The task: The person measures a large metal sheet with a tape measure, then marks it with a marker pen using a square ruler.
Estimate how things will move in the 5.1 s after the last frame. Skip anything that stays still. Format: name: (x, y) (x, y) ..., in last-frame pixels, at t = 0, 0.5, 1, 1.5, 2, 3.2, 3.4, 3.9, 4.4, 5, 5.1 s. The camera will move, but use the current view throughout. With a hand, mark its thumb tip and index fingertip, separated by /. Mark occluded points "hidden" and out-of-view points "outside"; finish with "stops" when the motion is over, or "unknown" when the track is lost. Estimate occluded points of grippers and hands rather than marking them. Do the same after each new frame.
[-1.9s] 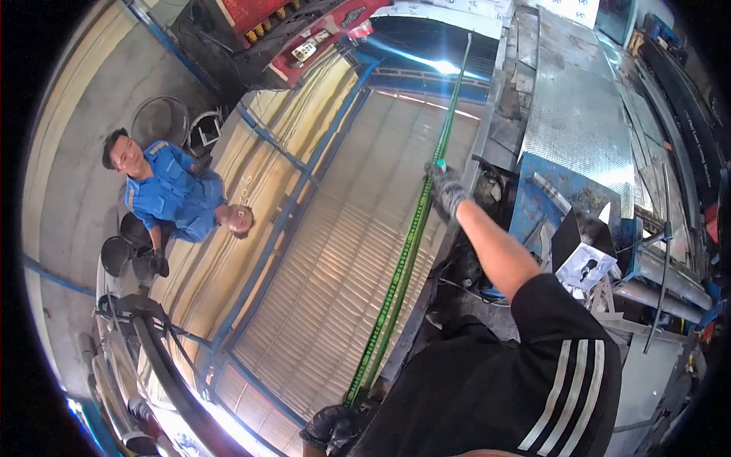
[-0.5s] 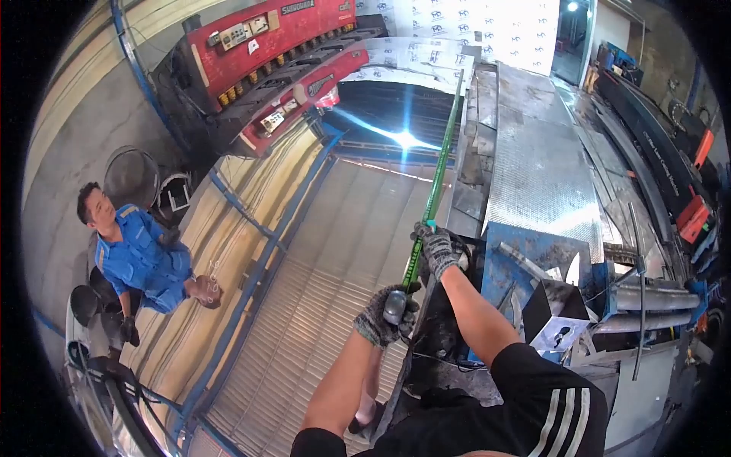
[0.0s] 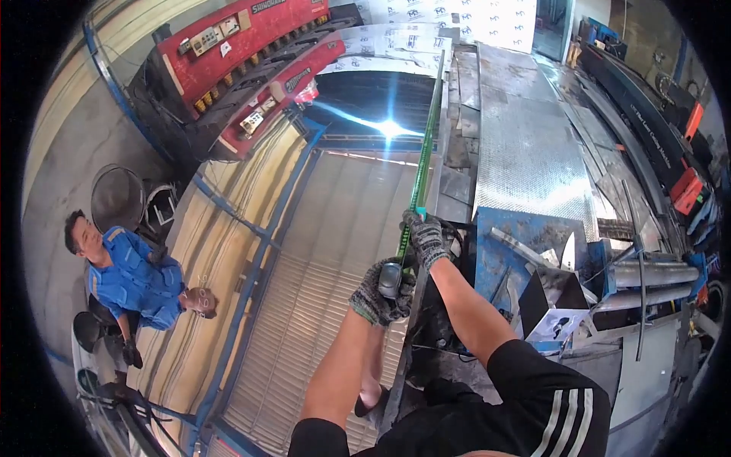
green tape measure: (402, 248) (402, 302) (392, 352) (383, 388) (381, 388) (376, 416) (375, 421) (370, 435) stops
teal marker pen: (421, 213) (423, 247) (439, 296) (390, 304) (382, 316) (383, 325) (376, 341) (361, 391) (366, 399) stops
left hand: (397, 261)/(415, 260) (408, 332)/(409, 324) (376, 409)/(380, 406) (376, 448)/(370, 440) (376, 450)/(371, 445) outside outside outside outside stops
right hand: (405, 213)/(405, 215) (409, 254)/(415, 252) (435, 290)/(430, 279) (387, 290)/(383, 293) (379, 317)/(374, 313) (379, 327)/(373, 320) (372, 345)/(365, 338) (361, 396)/(352, 391) (368, 404)/(360, 400) stops

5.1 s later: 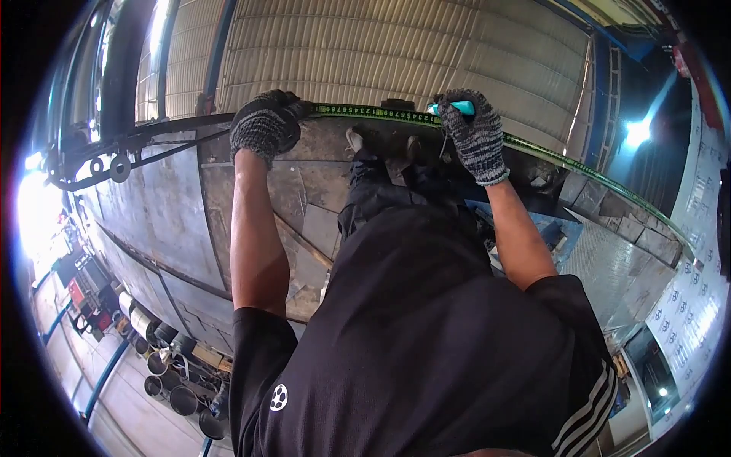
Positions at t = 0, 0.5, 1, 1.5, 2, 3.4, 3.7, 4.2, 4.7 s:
green tape measure: (375, 112) (372, 112) (366, 117) (468, 179) (566, 196) outside hidden hidden hidden
teal marker pen: (452, 109) (451, 109) (455, 106) (526, 205) (582, 170) outside outside hidden hidden
left hand: (291, 115)/(304, 106) (300, 113)/(298, 104) (284, 119)/(300, 104) (273, 143)/(292, 123) (369, 144)/(371, 151) outside/(343, 0) outside outside outside
right hand: (446, 107)/(450, 98) (443, 108)/(446, 100) (452, 104)/(455, 94) (520, 171)/(506, 164) (576, 133)/(570, 132) outside outside outside (471, 6)/(504, 1)

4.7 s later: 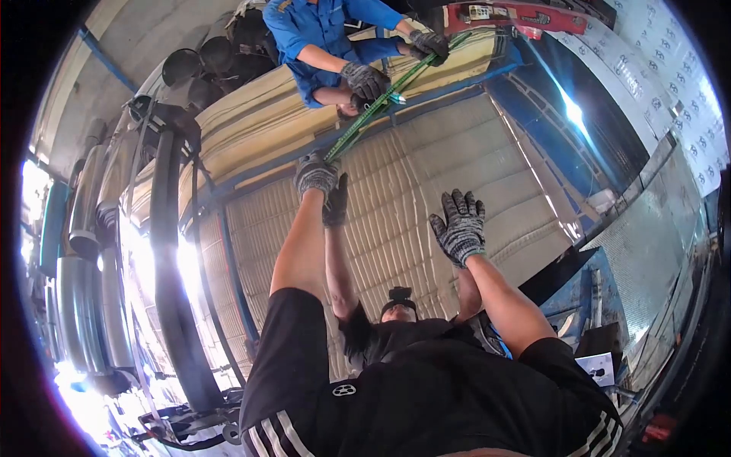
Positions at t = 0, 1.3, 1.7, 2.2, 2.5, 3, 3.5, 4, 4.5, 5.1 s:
green tape measure: (365, 118) (310, 36) stops
left hand: (337, 166)/(323, 154) (304, 265)/(297, 255) (305, 262)/(299, 253) (308, 267)/(300, 256) (309, 267)/(303, 256) (317, 269)/(308, 256) stops
right hand: (437, 218)/(450, 195) (457, 250)/(472, 228) stops

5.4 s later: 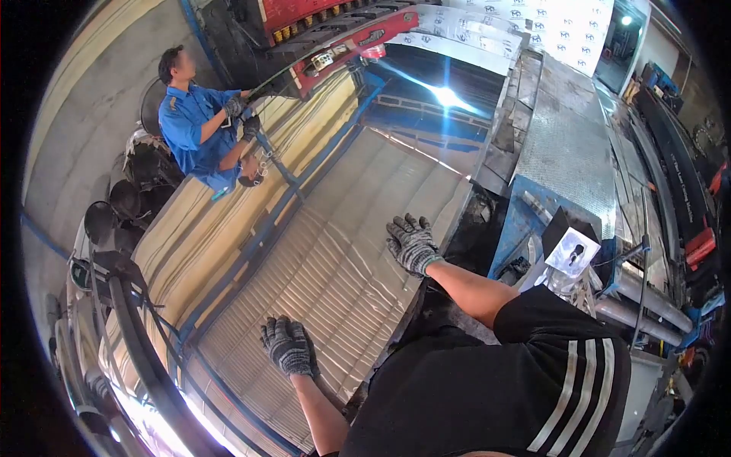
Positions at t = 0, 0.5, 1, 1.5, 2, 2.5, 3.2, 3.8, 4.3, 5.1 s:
metal square ruler: hidden hidden hidden hidden hidden hidden hidden (586, 292) (586, 292) (570, 304)

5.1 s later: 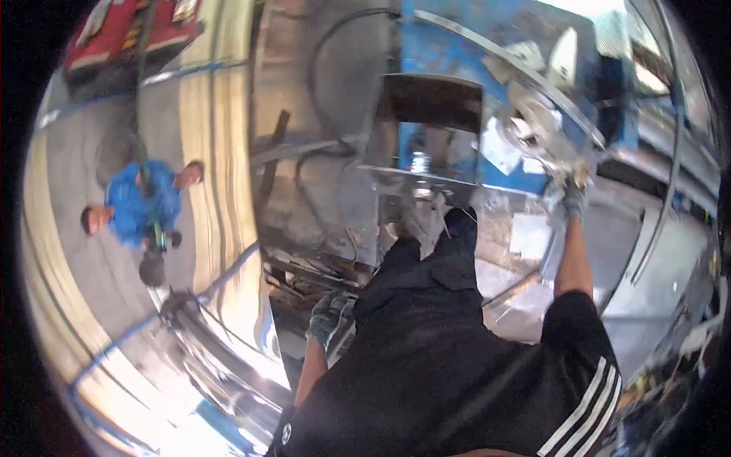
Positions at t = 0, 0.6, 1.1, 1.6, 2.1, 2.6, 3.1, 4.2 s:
metal square ruler: (556, 154) (431, 178) (188, 245) (207, 272) (205, 277) (206, 292) (193, 296) (226, 249)
silver locking pliers: (565, 177) (636, 243) (221, 281) (221, 276) (217, 290) (185, 200) (198, 125) (198, 125)
left hand: (342, 301)/(344, 294) (346, 293)/(343, 276) (289, 321)/(286, 303) (251, 326)/(246, 310) (241, 283)/(235, 272) (221, 292)/(222, 277) (215, 306)/(216, 290) (262, 290)/(263, 278)
right hand: (567, 181)/(571, 172) (652, 252)/(652, 193) (213, 273)/(215, 255) (222, 277)/(222, 265) (217, 287)/(216, 271) (169, 196)/(175, 200) (200, 212)/(194, 208) (253, 210)/(239, 199)

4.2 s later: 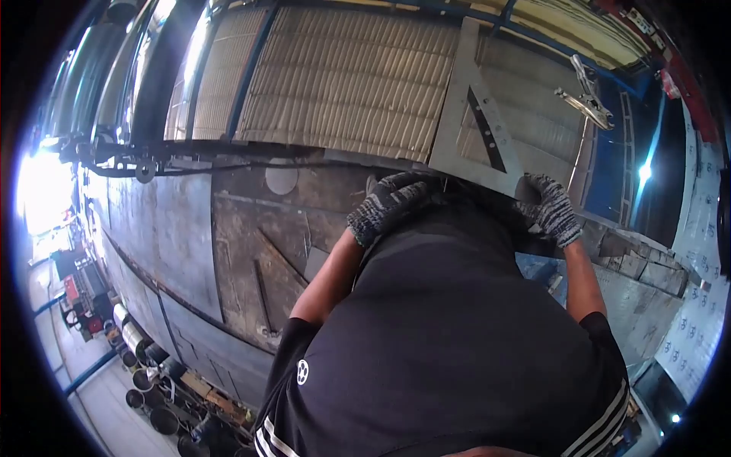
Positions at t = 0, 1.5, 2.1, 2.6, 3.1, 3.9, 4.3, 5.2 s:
metal square ruler: (474, 120) (470, 103) stops
left hand: (422, 195)/(432, 186) (385, 196)/(385, 186) (364, 216)/(363, 216) (366, 214)/(367, 211) (368, 213)/(369, 212) (365, 217)/(366, 211) (370, 213)/(368, 213) (382, 222)/(278, 31)

